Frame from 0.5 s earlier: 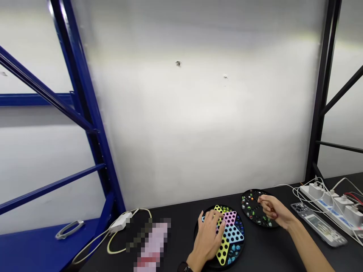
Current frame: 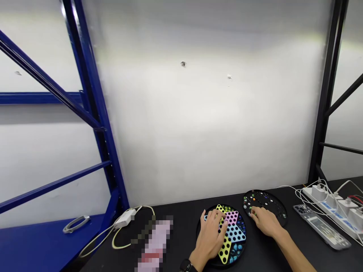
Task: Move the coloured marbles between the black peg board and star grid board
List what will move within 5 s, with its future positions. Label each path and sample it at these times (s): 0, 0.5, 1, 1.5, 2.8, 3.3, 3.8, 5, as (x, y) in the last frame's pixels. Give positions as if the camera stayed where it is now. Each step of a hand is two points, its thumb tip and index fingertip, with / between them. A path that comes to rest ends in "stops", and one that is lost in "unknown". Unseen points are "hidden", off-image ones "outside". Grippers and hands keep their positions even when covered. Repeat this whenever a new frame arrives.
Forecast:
left hand: (226, 220)/(227, 221) (226, 220)/(227, 221) (226, 220)/(227, 221) (225, 219)/(228, 220) (221, 216)/(225, 217) (222, 215)/(225, 219) (222, 215)/(225, 220) (192, 206)/(197, 203)
right hand: (252, 213)/(253, 217) (258, 209)/(260, 214) (255, 203)/(259, 211) (246, 202)/(246, 203) (246, 201)/(249, 206) (253, 190)/(253, 194) (252, 192)/(253, 196) (204, 239)/(207, 246)

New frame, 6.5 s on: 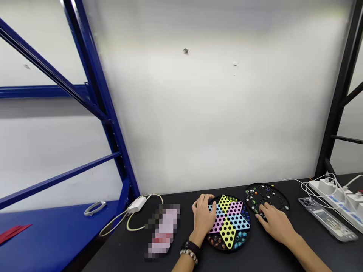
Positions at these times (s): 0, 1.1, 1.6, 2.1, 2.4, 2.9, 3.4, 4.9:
right hand: (260, 212)/(261, 214) (274, 192)/(274, 198) (284, 209)/(290, 212) unknown

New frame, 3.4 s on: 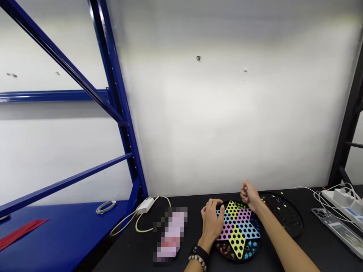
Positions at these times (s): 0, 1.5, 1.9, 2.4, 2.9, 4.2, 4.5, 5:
left hand: (222, 205)/(224, 205) (217, 203)/(220, 203) (221, 213)/(226, 205) (224, 213)/(226, 205) stops
right hand: (241, 181)/(241, 191) (224, 208)/(219, 196) (228, 206)/(223, 200) (240, 197)/(238, 195) (266, 199)/(263, 197) (266, 191)/(261, 189) (255, 200)/(253, 196) (254, 202)/(254, 202)

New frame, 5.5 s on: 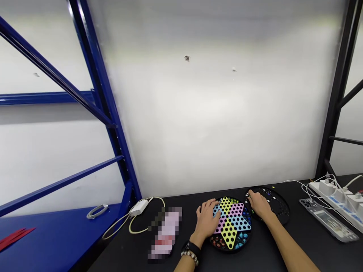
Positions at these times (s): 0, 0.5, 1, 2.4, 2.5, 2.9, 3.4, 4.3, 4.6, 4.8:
left hand: (217, 211)/(220, 204) (218, 212)/(220, 204) (217, 211)/(220, 204) (213, 206)/(215, 200) (211, 205)/(213, 201) (197, 198)/(201, 196) (208, 203)/(213, 205) unknown
right hand: (250, 197)/(249, 196) (254, 187)/(256, 191) (255, 191)/(259, 200) (265, 215)/(270, 227) (265, 216)/(271, 228) (254, 189)/(257, 202) (229, 190)/(231, 200) (199, 198)/(207, 208) (201, 199)/(206, 212) (213, 190)/(212, 205)

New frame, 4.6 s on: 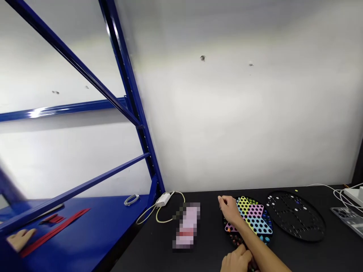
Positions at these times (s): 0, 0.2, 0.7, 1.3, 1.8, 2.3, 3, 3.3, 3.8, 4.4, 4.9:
round black peg board with printed game face: (295, 215) (295, 215) (295, 215) (295, 215) (295, 215) (295, 215) (295, 215) (300, 217) (256, 229) (247, 220) (246, 221)
left hand: outside/(253, 268) (234, 232)/(236, 234) (228, 223)/(230, 225) (232, 238)/(230, 230) (232, 238)/(232, 223) (223, 211)/(225, 211) (236, 230)/(238, 215) (234, 229)/(237, 214) (216, 212)/(225, 207) (229, 212)/(229, 201) (230, 208)/(230, 197)
right hand: (218, 195)/(224, 208) (230, 188)/(229, 202) (240, 189)/(242, 203) (241, 191)/(243, 206) (241, 191)/(243, 205) (240, 191)/(243, 205) (278, 203)/(280, 205) (300, 238)/(298, 235) (270, 191)/(268, 197) (250, 204)/(249, 196) (250, 204)/(250, 195)

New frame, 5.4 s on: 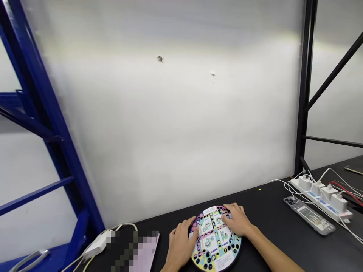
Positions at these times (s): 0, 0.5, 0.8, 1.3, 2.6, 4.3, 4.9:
round black peg board with printed game face: (215, 239) (226, 199) (236, 189) (254, 216) stops
left hand: (195, 227)/(197, 218) (187, 218)/(190, 208) (193, 228)/(196, 230) (198, 232)/(195, 230) (198, 232)/(197, 239) (203, 226)/(205, 230) (195, 241)/(194, 245)
right hand: (224, 216)/(224, 205) (246, 182)/(245, 188) (244, 188)/(245, 190) (234, 211)/(241, 218) (228, 207)/(236, 223) unknown

